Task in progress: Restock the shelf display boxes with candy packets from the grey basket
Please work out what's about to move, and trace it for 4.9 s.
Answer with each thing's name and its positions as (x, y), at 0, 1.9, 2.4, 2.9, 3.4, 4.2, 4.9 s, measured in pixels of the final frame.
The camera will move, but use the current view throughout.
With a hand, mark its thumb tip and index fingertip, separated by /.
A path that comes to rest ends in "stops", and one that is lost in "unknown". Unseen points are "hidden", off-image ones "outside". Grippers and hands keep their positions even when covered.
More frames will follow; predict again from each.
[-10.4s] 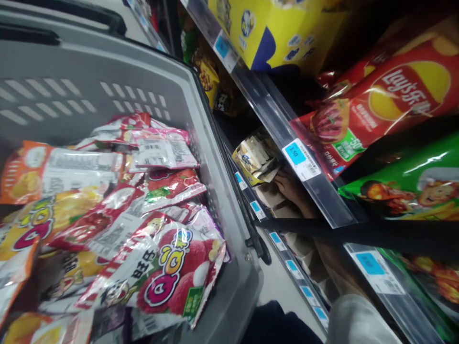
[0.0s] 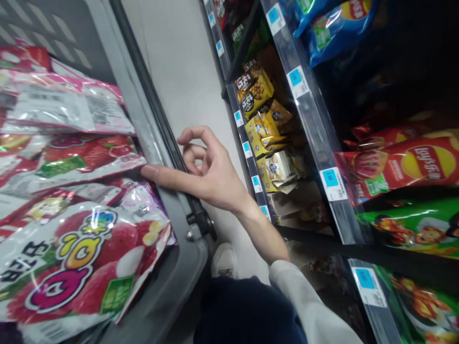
pink QQ candy packet: (70, 107) (2, 96) outside hidden hidden hidden hidden
right hand: (138, 182)/(173, 148) outside unknown

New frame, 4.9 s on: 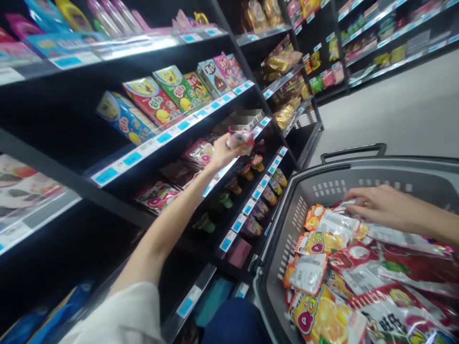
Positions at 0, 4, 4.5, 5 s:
pink QQ candy packet: (240, 140) (212, 152) hidden hidden
red strawberry QQ candy packet: (346, 209) (346, 209) (361, 213) (358, 215)
left hand: (248, 146)/(242, 140) (216, 152)/(210, 137) (348, 203)/(359, 201) (352, 224)/(368, 220)

